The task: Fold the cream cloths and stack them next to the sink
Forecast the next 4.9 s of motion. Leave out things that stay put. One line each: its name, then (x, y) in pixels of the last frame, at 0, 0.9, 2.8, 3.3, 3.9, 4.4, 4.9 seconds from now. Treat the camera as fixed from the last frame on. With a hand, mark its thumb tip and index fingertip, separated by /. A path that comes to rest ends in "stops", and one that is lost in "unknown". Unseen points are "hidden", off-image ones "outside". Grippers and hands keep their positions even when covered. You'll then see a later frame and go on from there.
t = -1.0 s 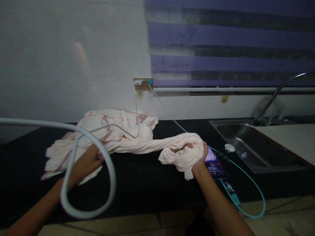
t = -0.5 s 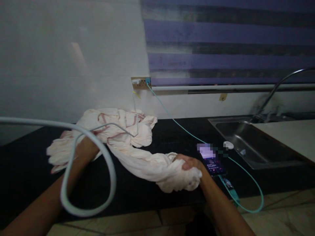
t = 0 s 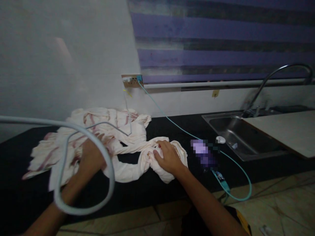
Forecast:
cream cloth trousers: (135, 167) (141, 166) (145, 174) (144, 172) (138, 177) stops
left hand: (109, 145)/(107, 136) (106, 175)/(109, 165) unknown
right hand: (155, 151)/(155, 144) (177, 156)/(174, 141) (181, 154)/(185, 145) (170, 152)/(168, 144) (173, 159)/(175, 151) (175, 161)/(173, 154) (181, 157)/(183, 149)

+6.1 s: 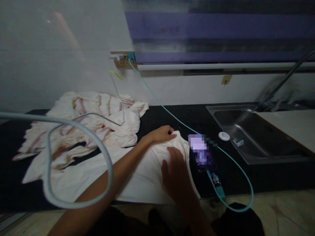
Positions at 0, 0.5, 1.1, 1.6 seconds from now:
left hand: (178, 134)/(173, 136) (184, 126)/(183, 126) (182, 148)/(182, 139) (158, 148)/(160, 142)
right hand: (167, 163)/(168, 147) (164, 171)/(162, 160) (176, 154)/(179, 148) (164, 160)/(162, 149)

